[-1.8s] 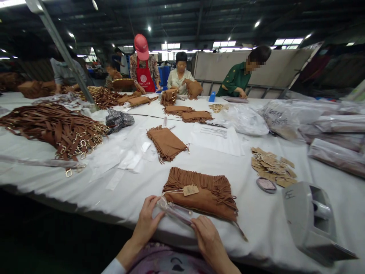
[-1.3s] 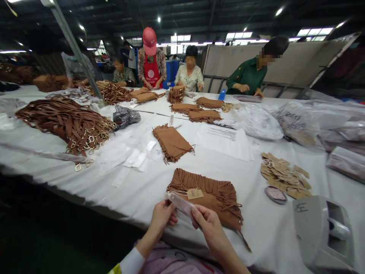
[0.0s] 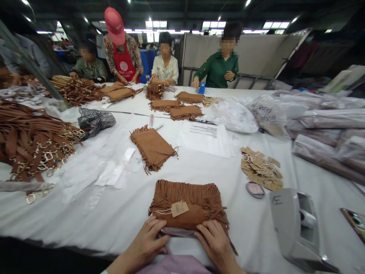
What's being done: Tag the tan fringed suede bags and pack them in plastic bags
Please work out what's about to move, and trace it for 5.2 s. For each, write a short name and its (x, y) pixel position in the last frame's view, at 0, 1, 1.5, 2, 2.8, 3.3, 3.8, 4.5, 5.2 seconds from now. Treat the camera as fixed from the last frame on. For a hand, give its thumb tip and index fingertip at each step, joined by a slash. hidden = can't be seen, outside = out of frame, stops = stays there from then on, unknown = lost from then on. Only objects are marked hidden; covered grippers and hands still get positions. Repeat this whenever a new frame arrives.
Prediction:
tan fringed suede bag with tag: (188, 207) hidden hidden (189, 200) (185, 195) stops
right hand: (199, 231)/(197, 227) (231, 209)/(238, 198) (250, 190)/(252, 187) (247, 183)/(245, 185) (203, 148)/(204, 147) (205, 144)/(205, 147) (214, 137)/(211, 143) (211, 143)/(208, 139) (204, 147)/(200, 141)

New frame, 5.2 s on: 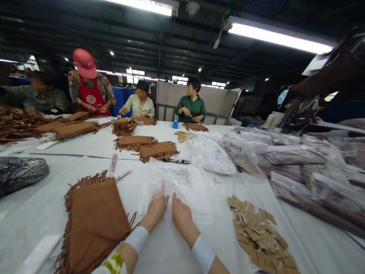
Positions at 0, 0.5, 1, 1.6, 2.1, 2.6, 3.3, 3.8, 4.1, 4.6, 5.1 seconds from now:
clear plastic bag with printed text: (178, 186) (172, 189) (158, 233) (155, 262) (159, 256) (159, 255) (147, 252) (135, 250) (132, 253) (146, 250) (143, 272)
left hand: (167, 195)/(162, 182) (157, 190)/(150, 177) (132, 260)/(135, 235) outside (107, 270)/outside (117, 246)/(116, 250) (89, 263)/(84, 272) unknown
right hand: (178, 205)/(173, 195) (188, 191)/(190, 182) unknown

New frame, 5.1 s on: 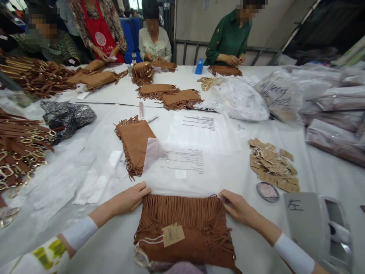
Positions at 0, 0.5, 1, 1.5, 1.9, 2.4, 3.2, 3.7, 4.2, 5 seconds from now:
tan fringed suede bag with tag: (185, 231) (185, 231) (185, 231) (185, 231) (196, 260) outside (198, 238) (202, 246) (210, 246) (196, 237)
clear plastic bag with printed text: (184, 169) (183, 173) (186, 179) (184, 202) (181, 223) (185, 224) (187, 204) (186, 206) (190, 208) (189, 204)
left hand: (142, 196)/(150, 195) (150, 195)/(148, 199) (143, 203)/(134, 210) (140, 232)/(128, 239) (133, 260)/(121, 268) (140, 257)/(133, 267) (150, 221)/(145, 223) (231, 234)/(227, 234) (242, 234)/(242, 236) (143, 245)/(144, 217)
right hand: (220, 200)/(223, 203) (223, 200)/(223, 204) (225, 204)/(230, 208) (229, 235)/(235, 242) outside outside (240, 252)/(234, 242) (252, 256)/(249, 250) (248, 251)/(245, 237) (238, 246)/(235, 235)

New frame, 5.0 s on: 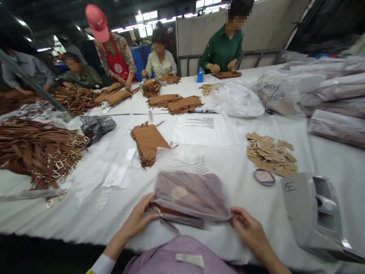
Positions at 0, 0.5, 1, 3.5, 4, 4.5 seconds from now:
tan fringed suede bag with tag: (190, 197) (192, 194) (193, 216) (182, 200) (185, 193) (186, 195)
clear plastic bag with printed text: (190, 185) (193, 184) (193, 207) (182, 220) (187, 211) (190, 210)
left hand: (154, 213)/(154, 194) (157, 200)/(152, 204) (155, 216)/(155, 218) (149, 246)/(150, 227) (199, 250)/(200, 248) (182, 254)/(189, 254)
right hand: (233, 218)/(231, 211) (232, 219)/(232, 222) unknown

